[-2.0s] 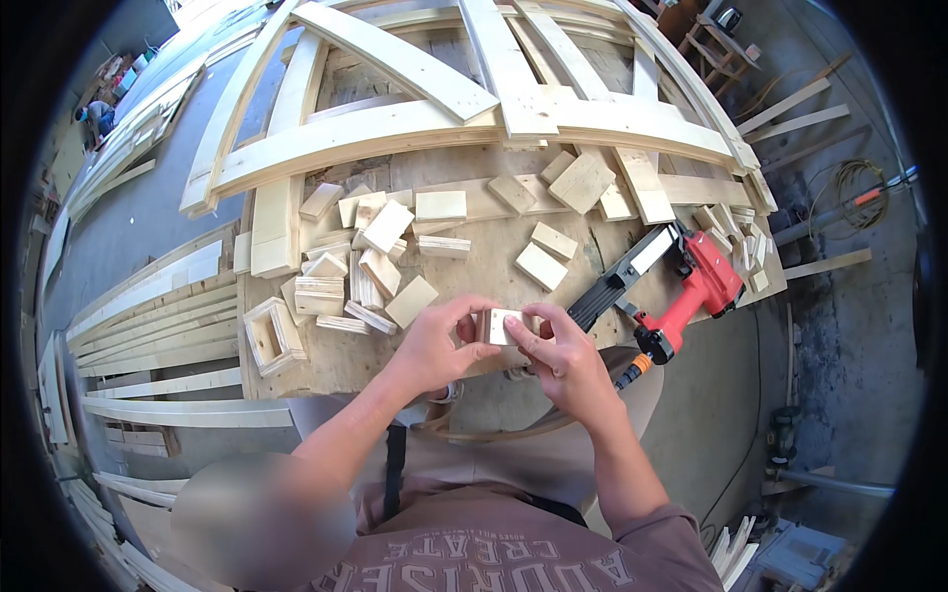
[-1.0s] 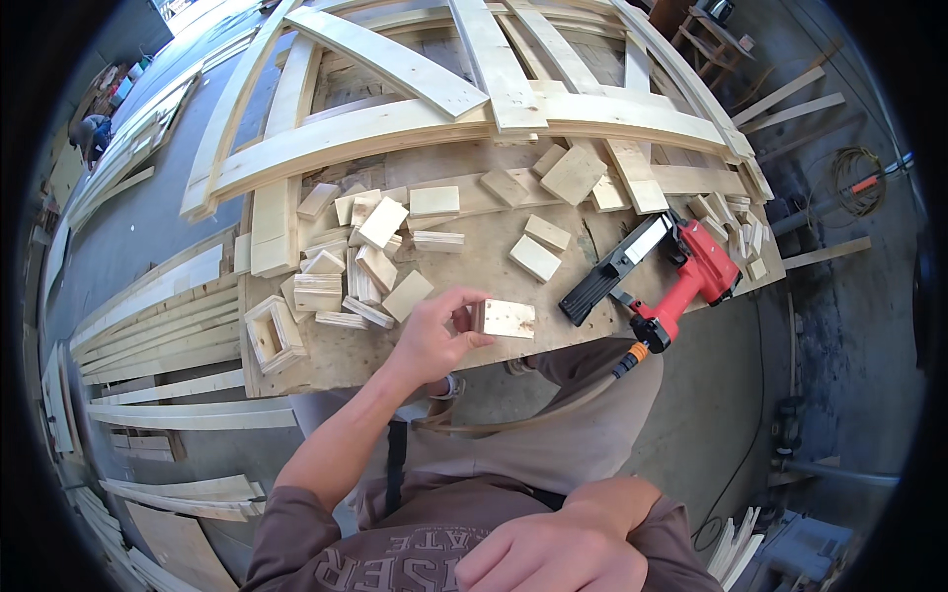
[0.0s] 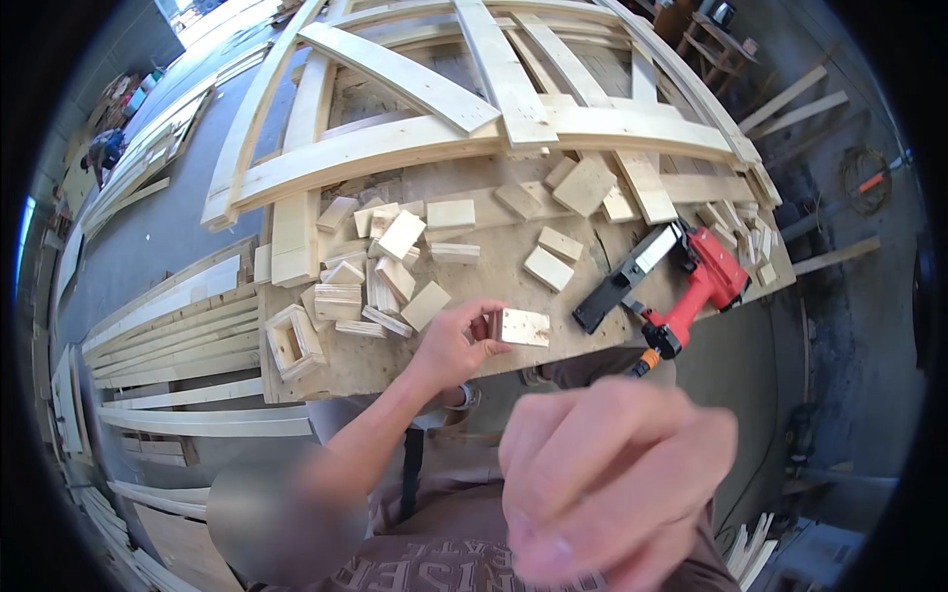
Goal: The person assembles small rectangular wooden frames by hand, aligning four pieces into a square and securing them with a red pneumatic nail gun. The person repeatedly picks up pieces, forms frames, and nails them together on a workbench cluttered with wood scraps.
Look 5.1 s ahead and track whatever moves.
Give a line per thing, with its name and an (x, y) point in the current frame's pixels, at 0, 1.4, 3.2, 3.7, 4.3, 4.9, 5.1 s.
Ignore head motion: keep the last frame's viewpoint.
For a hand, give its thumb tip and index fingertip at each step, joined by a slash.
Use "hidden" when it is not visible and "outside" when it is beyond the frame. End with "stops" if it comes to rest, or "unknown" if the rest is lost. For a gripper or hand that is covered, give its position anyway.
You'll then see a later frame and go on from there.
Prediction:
left hand: (508, 349)/(503, 311) (502, 346)/(497, 309) (525, 348)/(520, 310) stops
right hand: (567, 577)/(518, 543) (547, 350)/(553, 350) (543, 346)/(535, 312) (547, 343)/(537, 313) (542, 345)/(536, 314) stops

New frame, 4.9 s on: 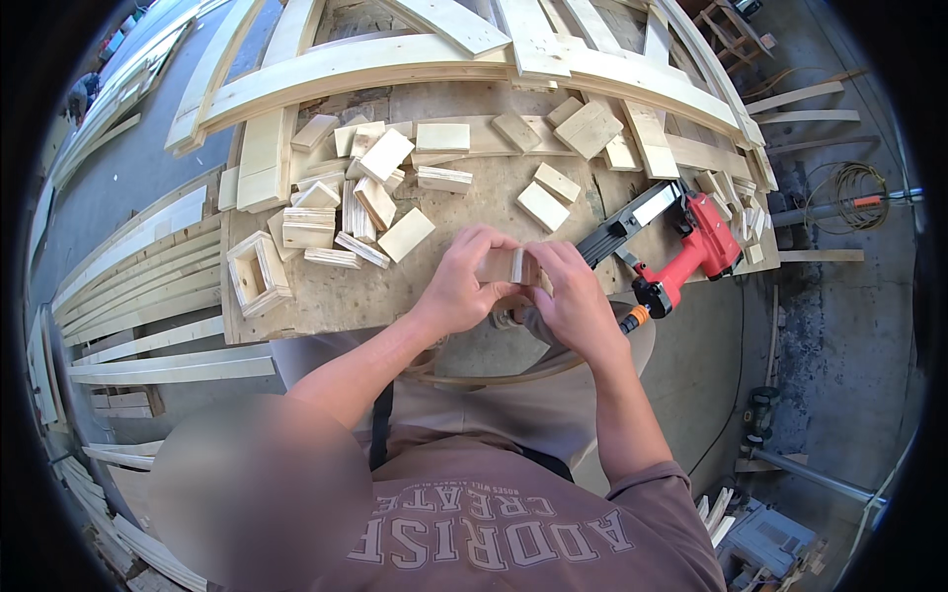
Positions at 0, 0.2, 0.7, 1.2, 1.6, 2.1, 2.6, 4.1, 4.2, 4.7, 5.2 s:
red pneumatic nail gun: (681, 246) (681, 246) (681, 246) (681, 247) (704, 260) (748, 239) (636, 210) (621, 219) stops
small plywood side piece: (498, 265) (497, 265) (500, 266) (496, 264) (487, 259) (477, 257) (479, 257) stops
left hand: (510, 286)/(510, 248) (510, 286)/(508, 249) (512, 284)/(512, 248) (510, 284)/(505, 248) (501, 280)/(497, 243) (489, 279)/(490, 240) (496, 276)/(490, 235) (510, 282)/(498, 229) (511, 283)/(501, 231) stops
right hand: (528, 288)/(527, 252) (528, 289)/(524, 251) (531, 288)/(528, 251) (689, 246)/(689, 251) (703, 255)/(703, 258) (748, 278)/(730, 240) (674, 298)/(654, 258) (667, 287)/(644, 261) stops

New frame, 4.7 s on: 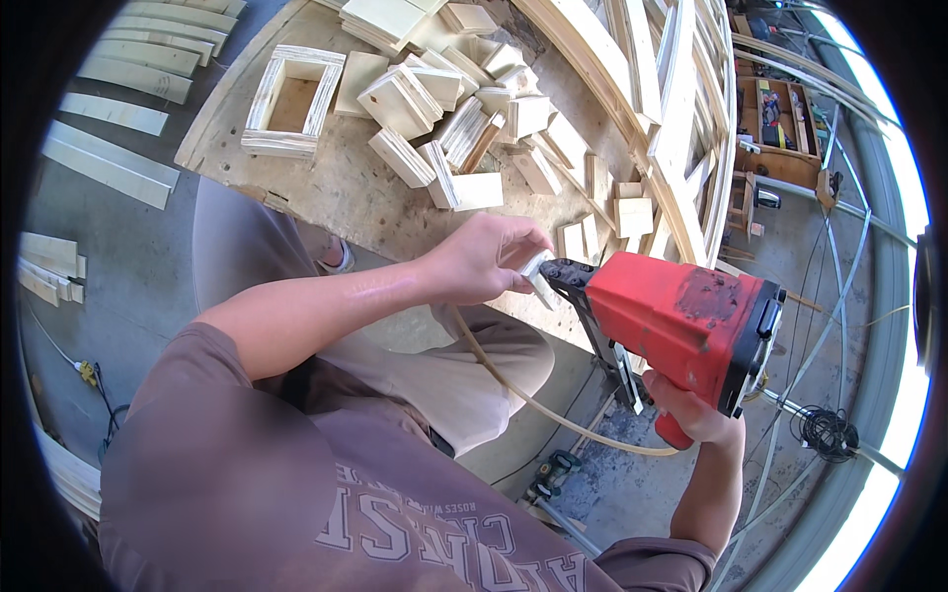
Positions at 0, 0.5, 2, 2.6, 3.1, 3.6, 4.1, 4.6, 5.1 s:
red pneumatic nail gun: (670, 327) (671, 327) (672, 309) (669, 304) (667, 304) (667, 305) (665, 303) (666, 300) (664, 295)
left hand: (524, 291)/(544, 252) (527, 292)/(544, 252) (515, 283)/(544, 238) (512, 278)/(537, 237) (517, 277)/(539, 242) (519, 279)/(533, 248) (514, 277)/(527, 245) (514, 276)/(528, 247) (499, 273)/(523, 241)
right hand: (654, 380)/(656, 359) (653, 378)/(657, 358) (665, 363)/(664, 337) (657, 371)/(655, 343) (659, 369)/(656, 343) (665, 371)/(659, 348) (666, 375)/(656, 348) (660, 368)/(657, 336) (660, 363)/(658, 326)

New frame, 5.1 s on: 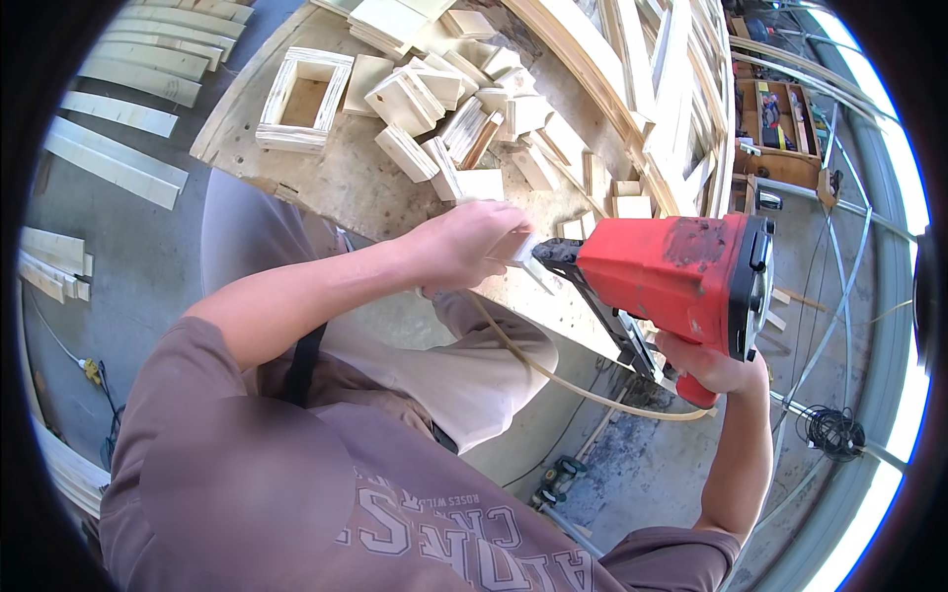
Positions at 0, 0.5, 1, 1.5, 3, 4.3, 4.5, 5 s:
red pneumatic nail gun: (662, 286) (661, 285) (660, 285) (661, 293) (652, 347) stops
small plywood piece with a knot: (535, 266) (536, 269) (539, 272) (539, 271) (506, 224) (527, 221) (524, 227) (533, 233)
small plywood side piece: (510, 246) (514, 244) (520, 247) (522, 248) (477, 255) hidden hidden hidden
plain pale plywood block: (572, 229) (572, 229) (572, 229) (572, 229) (572, 229) (521, 259) stops
left hand: (500, 267)/(523, 236) (520, 264)/(537, 231) (519, 269)/(539, 244) (522, 271)/(537, 243) (494, 242)/(496, 202) (478, 266)/(542, 208) (477, 270)/(534, 216) (490, 277)/(541, 225)
right hand: (661, 353)/(657, 316) (660, 351)/(656, 315) (660, 352)/(657, 315) (663, 353)/(663, 323) (613, 314)/(603, 334) (492, 275)/(527, 267) (483, 271)/(509, 265) (495, 267)/(501, 271)

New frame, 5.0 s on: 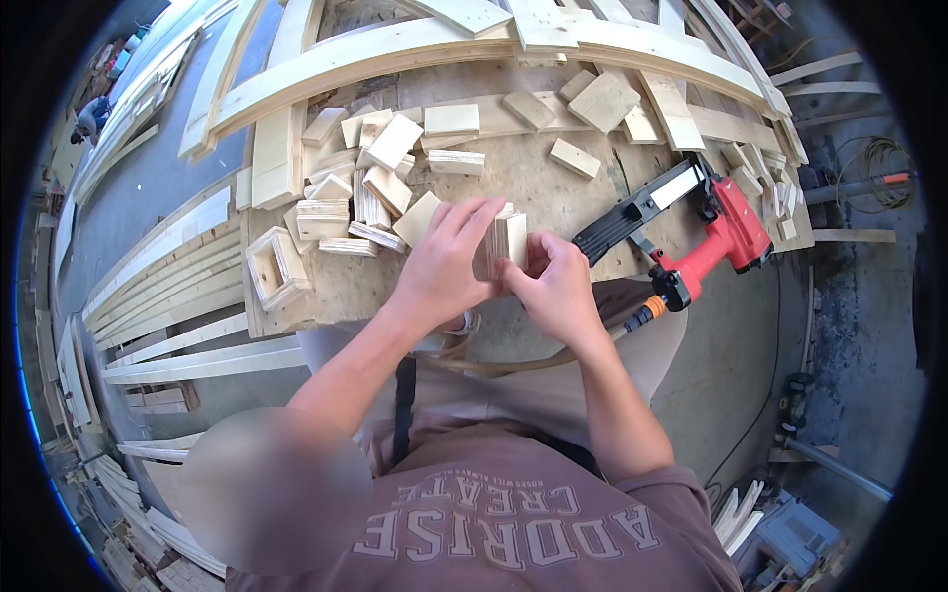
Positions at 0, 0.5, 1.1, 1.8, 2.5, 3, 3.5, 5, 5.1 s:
small plywood piece with a knot: (504, 212) (507, 208) (504, 209) (496, 212) (494, 214) (491, 214) (485, 216) (486, 236) (488, 235)
left hand: (503, 276)/(498, 201) (504, 277)/(504, 194) (506, 282)/(515, 209) (493, 283)/(506, 221) (492, 284)/(504, 223) (486, 287)/(496, 229) (498, 287)/(477, 221) (485, 254)/(491, 228) (487, 254)/(493, 225)
right hand: (501, 265)/(520, 261) (506, 264)/(517, 262) (500, 264)/(518, 264) (511, 206)/(520, 222) (515, 208)/(523, 224) (536, 198)/(548, 220) (498, 271)/(520, 233) (510, 257)/(523, 250) (511, 256)/(525, 247)

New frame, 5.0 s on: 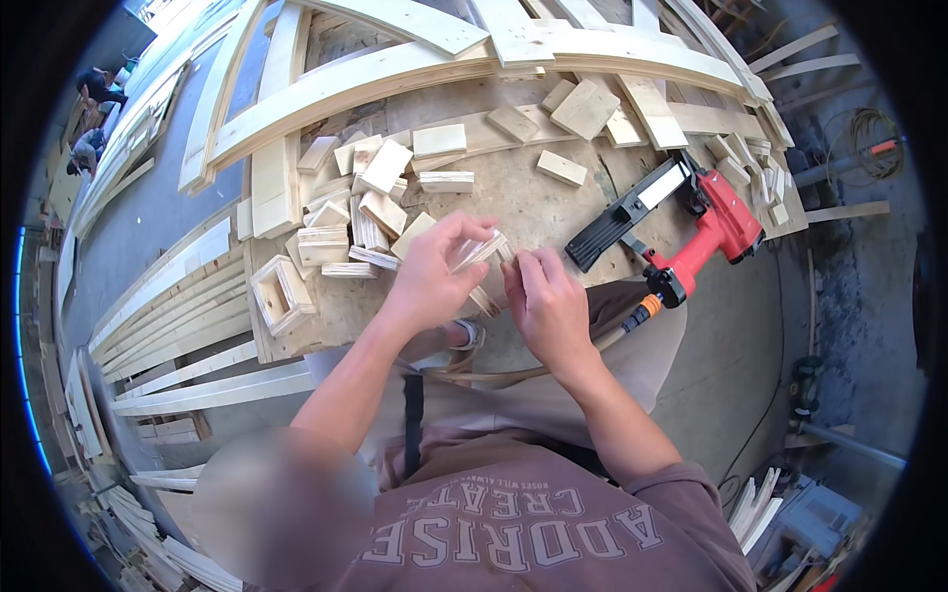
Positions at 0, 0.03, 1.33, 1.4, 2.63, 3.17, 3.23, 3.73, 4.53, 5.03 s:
small plywood piece with a knot: (481, 250) (482, 249) (503, 240) (505, 243) (500, 251) (499, 250) (500, 249) (507, 247) (495, 239) (501, 223)
plain pale plywood block: (508, 260) (509, 259) (515, 260) (517, 263) (513, 268) (512, 263) (516, 262) (521, 261) (529, 259) hidden
left hand: (482, 267)/(486, 242) (483, 267)/(487, 239) (500, 266)/(519, 216) (502, 269)/(522, 218) (511, 274)/(517, 229) (504, 267)/(511, 228) (504, 268)/(511, 226) (505, 268)/(514, 203) (513, 268)/(511, 261) (500, 241)/(505, 250)
right hand: (505, 268)/(518, 261) (507, 267)/(520, 257) (511, 284)/(511, 241) (514, 290)/(515, 244) (517, 298)/(521, 262) (519, 284)/(513, 242) (523, 270)/(519, 232) (510, 226)/(511, 234) (521, 229)/(514, 240) (529, 224)/(518, 233)

